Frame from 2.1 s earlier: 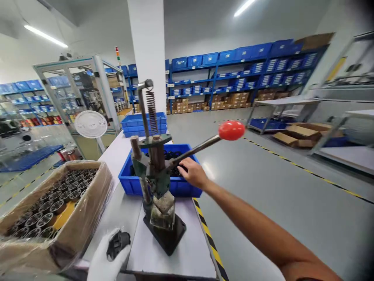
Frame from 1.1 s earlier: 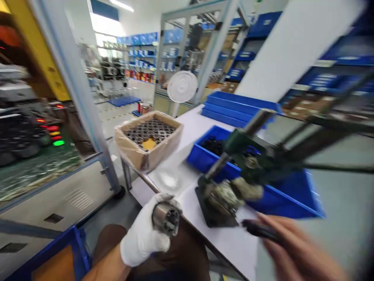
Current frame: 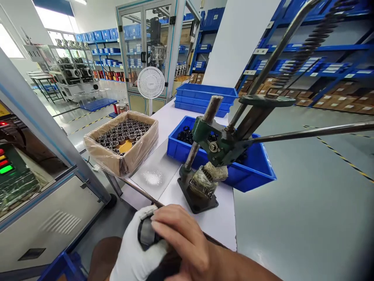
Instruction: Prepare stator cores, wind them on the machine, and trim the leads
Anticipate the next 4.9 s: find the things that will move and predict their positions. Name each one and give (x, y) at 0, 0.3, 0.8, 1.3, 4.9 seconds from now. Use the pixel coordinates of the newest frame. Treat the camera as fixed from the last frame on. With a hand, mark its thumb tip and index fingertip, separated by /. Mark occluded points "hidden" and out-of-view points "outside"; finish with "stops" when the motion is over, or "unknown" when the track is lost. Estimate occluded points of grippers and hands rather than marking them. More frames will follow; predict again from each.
steel stator core: (148, 233) (153, 204) (158, 178) (203, 174) hidden
black plastic end cap: (158, 200) (158, 188) (158, 174) hidden hidden
left hand: (158, 228)/(153, 213) (152, 231)/(148, 235) (165, 177)/(162, 170) (213, 181)/(207, 164) (135, 222)/(146, 189)
right hand: outside/(152, 226) outside/(139, 254) (285, 190)/(278, 142) (324, 106)/(321, 96) unknown

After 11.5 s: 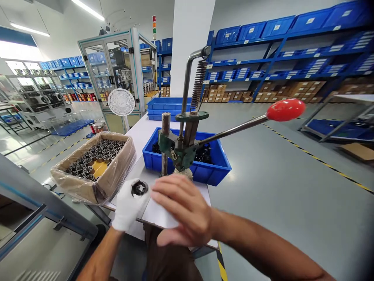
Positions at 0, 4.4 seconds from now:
left hand: (146, 198)/(141, 191) (113, 268)/(106, 231)
right hand: (152, 245)/(152, 198) (155, 242)/(152, 219)

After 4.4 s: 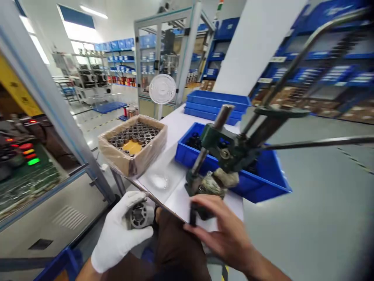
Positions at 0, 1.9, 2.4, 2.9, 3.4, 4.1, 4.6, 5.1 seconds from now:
steel stator core: (140, 215) (170, 180) (158, 220) (161, 215) (156, 222) (155, 221) (162, 204) (167, 189)
black plastic end cap: hidden hidden hidden (195, 211) (170, 227) (167, 223) (170, 206) (172, 190)
left hand: (151, 227)/(145, 196) (177, 182)/(171, 173) (155, 209)/(156, 205) (169, 246)/(167, 198) (178, 249)/(163, 204) (176, 238)/(166, 205) unknown
right hand: (195, 224)/(199, 203) (260, 159)/(257, 157) unknown

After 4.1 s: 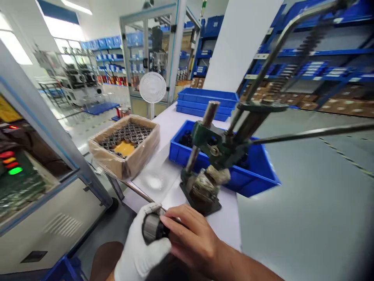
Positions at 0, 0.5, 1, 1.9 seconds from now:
steel stator core: (151, 228) (158, 209) (163, 193) (208, 180)
black plastic end cap: (163, 229) (165, 211) (166, 194) hidden

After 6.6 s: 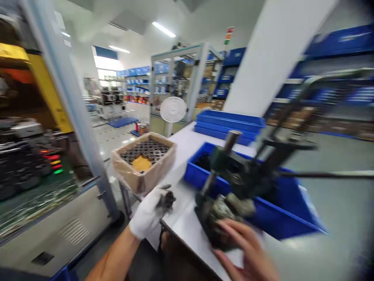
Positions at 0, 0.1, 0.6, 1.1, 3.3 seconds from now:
steel stator core: (166, 201) (170, 220) (171, 235) (170, 236) (154, 225)
black plastic end cap: (223, 239) (188, 234) (183, 243) (183, 243) hidden
left hand: (162, 188)/(173, 184) (159, 205)/(174, 204) (182, 261)/(179, 216) (190, 261)/(178, 216) (152, 234)/(159, 204)
right hand: (213, 246)/(212, 225) (193, 246)/(193, 221) (182, 260)/(190, 229) (188, 257)/(188, 235) unknown

